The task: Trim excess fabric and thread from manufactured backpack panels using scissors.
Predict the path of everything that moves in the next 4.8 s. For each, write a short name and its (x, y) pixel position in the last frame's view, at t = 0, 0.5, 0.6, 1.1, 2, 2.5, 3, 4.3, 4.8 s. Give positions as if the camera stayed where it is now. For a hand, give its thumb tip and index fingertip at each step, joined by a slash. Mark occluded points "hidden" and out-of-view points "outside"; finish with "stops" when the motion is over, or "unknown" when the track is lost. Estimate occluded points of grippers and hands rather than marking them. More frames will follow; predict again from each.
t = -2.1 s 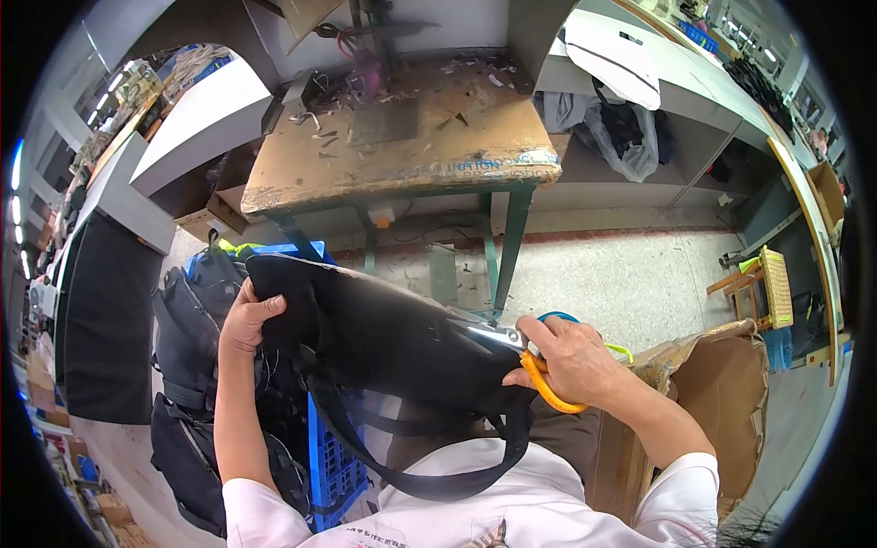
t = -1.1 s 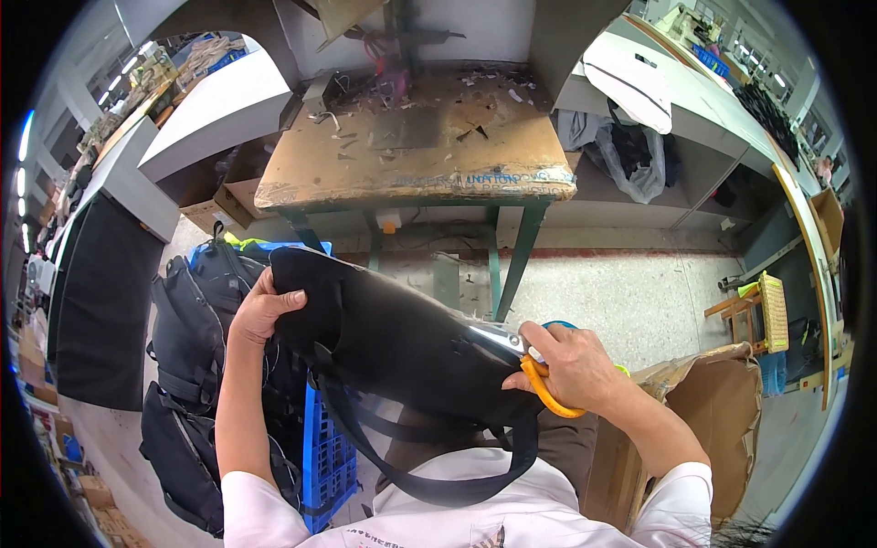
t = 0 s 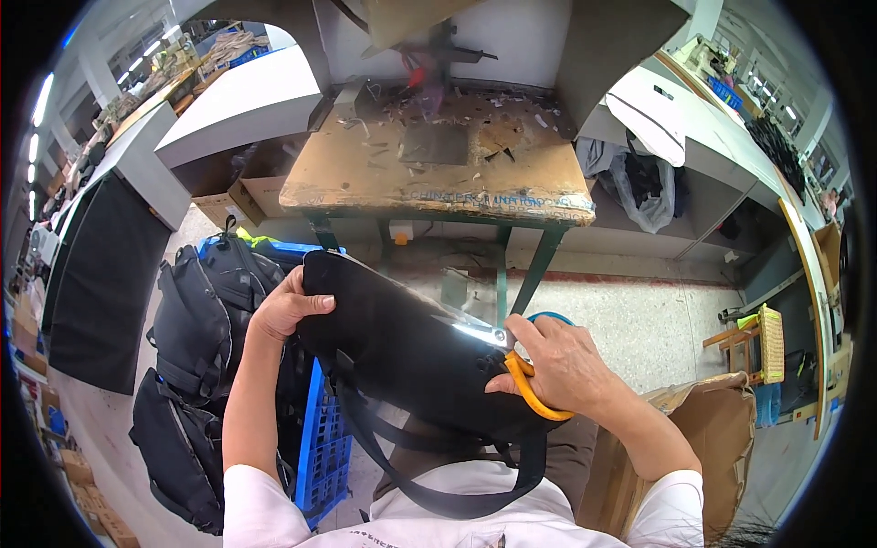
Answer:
scissors with orange and blue handles: (511, 347) (509, 351) (515, 351) (491, 339) (523, 349) (527, 352) (532, 359) (519, 403) (565, 310)
beige and black backpack panel: (418, 349) (412, 351) (414, 353) (413, 352) (413, 350) (413, 349) (412, 350) (426, 411) (384, 323)
right hand: (490, 389)/(518, 340) (486, 392)/(511, 345) (488, 395)/(512, 338) (471, 383)/(500, 330) (500, 395)/(525, 332) (502, 386)/(524, 337) (508, 399)/(530, 345) (495, 442)/(478, 397) (536, 357)/(528, 300)

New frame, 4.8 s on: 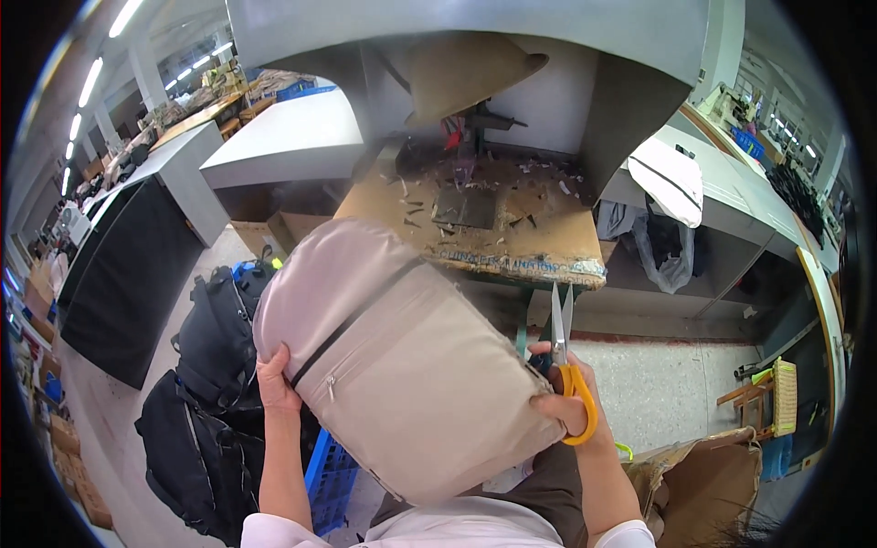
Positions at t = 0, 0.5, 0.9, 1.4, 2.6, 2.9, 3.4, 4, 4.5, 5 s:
scissors with orange and blue handles: (566, 364) (563, 307) (565, 295) (547, 264) (441, 431) (452, 408) (515, 259) (533, 241) (504, 221) (506, 219)
beige and black backpack panel: (404, 363) (416, 311) (418, 299) (407, 293) (236, 409) (286, 352) (368, 276) (391, 269) (376, 267) (376, 262)
left hand: (287, 344)/(280, 327) (308, 266)/(299, 251) (312, 256)/(304, 243) (299, 257)/(294, 243) (142, 421)/(138, 398) (174, 377)/(182, 358) (259, 293)/(275, 280) (287, 280)/(303, 271) (272, 287)/(290, 276) (278, 284)/(294, 275)
right hand: (536, 404)/(534, 354) (537, 341)/(538, 298) (538, 327)/(540, 285) (525, 302)/(522, 261) (427, 475)/(419, 419) (413, 434)/(429, 382) (479, 281)/(497, 251) (501, 261)/(514, 237) (474, 241)/(493, 221) (475, 241)/(494, 215)

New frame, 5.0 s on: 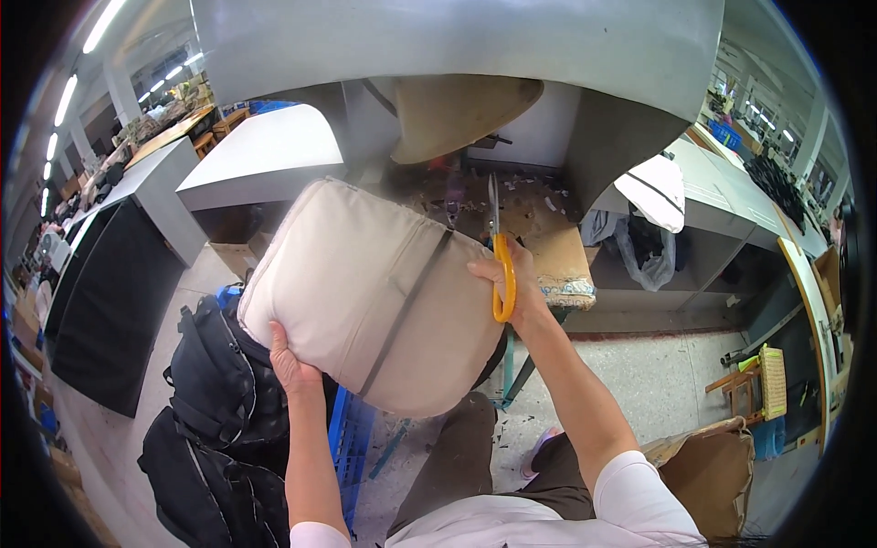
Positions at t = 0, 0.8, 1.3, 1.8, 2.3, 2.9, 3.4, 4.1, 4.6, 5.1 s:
scissors with orange and blue handles: (499, 245) (539, 258) (477, 392) (687, 445) outside outside outside outside outside (636, 512)
beige and black backpack panel: (370, 295) (388, 310) (174, 503) hidden hidden hidden hidden hidden hidden hidden
cream and black backpack panel: hidden hidden hidden hidden (618, 535) (618, 535) (622, 537) (722, 490) (698, 445) (541, 430)
left hand: (272, 320)/(286, 308) (310, 343)/(316, 332) unknown
right hand: (469, 270)/(485, 239) (521, 282)/(525, 259) (459, 409)/(457, 369) (672, 445)/(692, 425) (612, 547)/outside outside outside outside outside (615, 527)/(623, 508)

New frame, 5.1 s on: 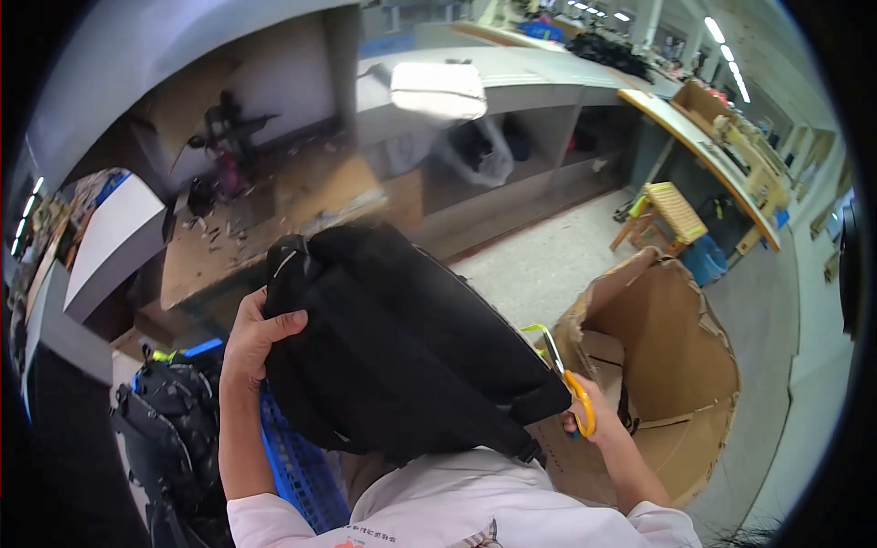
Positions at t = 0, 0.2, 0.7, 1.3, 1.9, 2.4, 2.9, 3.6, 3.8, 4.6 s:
scissors with orange and blue handles: (570, 384) (542, 340) (508, 330) (455, 352) (466, 345) (456, 353) (447, 345) (408, 336) (404, 339) (383, 342)
cream and black backpack panel: (404, 349) (379, 359) (368, 375) (352, 385) (350, 386) (345, 389) (338, 390) (336, 394) (336, 396) (330, 402)
left hand: (309, 319)/(304, 294) (285, 334)/(283, 314) (248, 358)/(249, 334) (244, 335)/(237, 316) (238, 325)/(230, 322) (232, 332)/(228, 327) (219, 346)/(215, 336) (218, 362)/(217, 344) (219, 364)/(216, 347) (217, 370)/(220, 361)
right hand: (557, 408)/(553, 387) (525, 361)/(533, 330) (496, 372)/(491, 316) (446, 379)/(431, 340) (469, 394)/(452, 334) (456, 395)/(449, 346) (449, 387)/(447, 332) (407, 369)/(411, 323) (403, 372)/(402, 327) (381, 375)/(382, 334)

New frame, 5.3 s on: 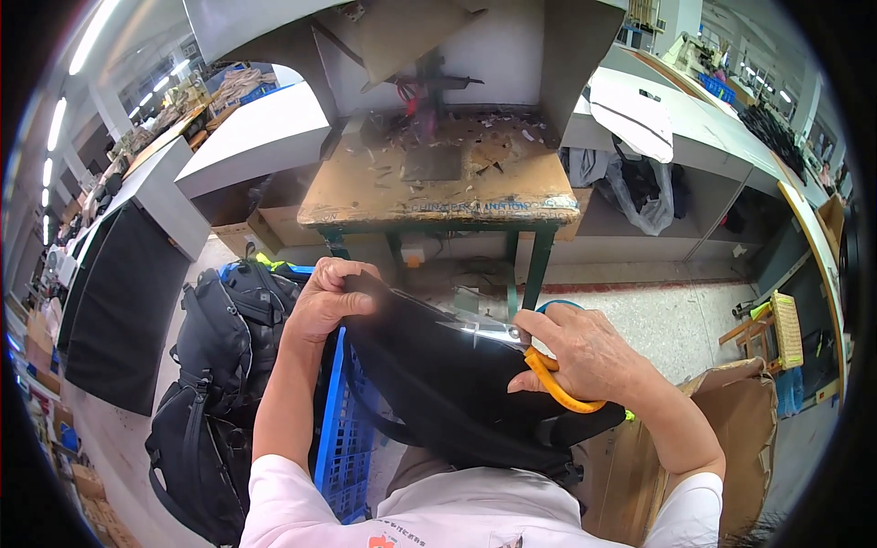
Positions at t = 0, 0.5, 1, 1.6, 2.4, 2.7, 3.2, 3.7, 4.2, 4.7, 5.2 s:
scissors with orange and blue handles: (528, 345) (542, 325) (549, 310) (555, 311) (544, 285) (530, 309) (473, 223) (457, 204) (467, 230) (526, 386) (585, 312)
cream and black backpack panel: (466, 386) (463, 375) (489, 377) (486, 378) (480, 364) (454, 351) (386, 288) (375, 254) (372, 268) (397, 309) (475, 368)
left hand: (375, 314)/(379, 290) (395, 297)/(389, 282) (455, 295)/(456, 267) (473, 301)/(469, 263) (477, 308)/(451, 223) (401, 280)/(372, 223) (286, 261)/(285, 242) (296, 190)/(287, 184) (303, 188)/(293, 176) (321, 294)/(324, 281) (441, 348)/(456, 321)
right hand: (512, 393)/(527, 333) (519, 378)/(533, 324) (531, 363)/(545, 291) (536, 345)/(553, 299) (536, 324)/(540, 277) (505, 344)/(505, 303) (441, 258)/(452, 224) (419, 220)/(442, 203) (427, 246)/(449, 234) (499, 384)/(507, 360) (571, 367)/(571, 291)

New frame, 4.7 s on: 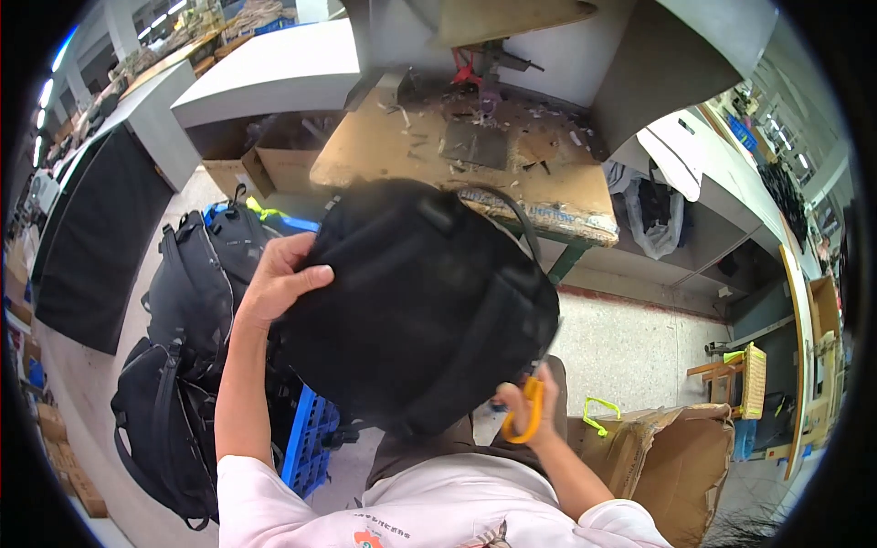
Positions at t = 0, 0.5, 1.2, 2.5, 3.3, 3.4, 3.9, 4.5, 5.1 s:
scissors with orange and blue handles: (528, 397) (611, 347) (609, 355) (585, 354) (547, 359) (546, 352) (553, 362) (482, 183) (496, 172)
cream and black backpack panel: (418, 304) (496, 385) (493, 395) (488, 399) (463, 398) (446, 394) (435, 377) (335, 166) (360, 153)
left hand: (333, 275)/(337, 258) (466, 359)/(486, 333) (468, 368)/(482, 342) (465, 379)/(484, 347) (345, 376)/(354, 349) (339, 376)/(338, 356) (343, 345)/(339, 329) (248, 101)/(248, 94) (289, 78)/(289, 71)
right hand: (501, 391)/(513, 368) (589, 398)/(601, 322) (596, 390)/(608, 346) (577, 391)/(586, 341) (519, 388)/(521, 356) (517, 383)/(517, 355) (519, 384)/(525, 344) (436, 184)/(464, 171) (450, 165)/(478, 160)

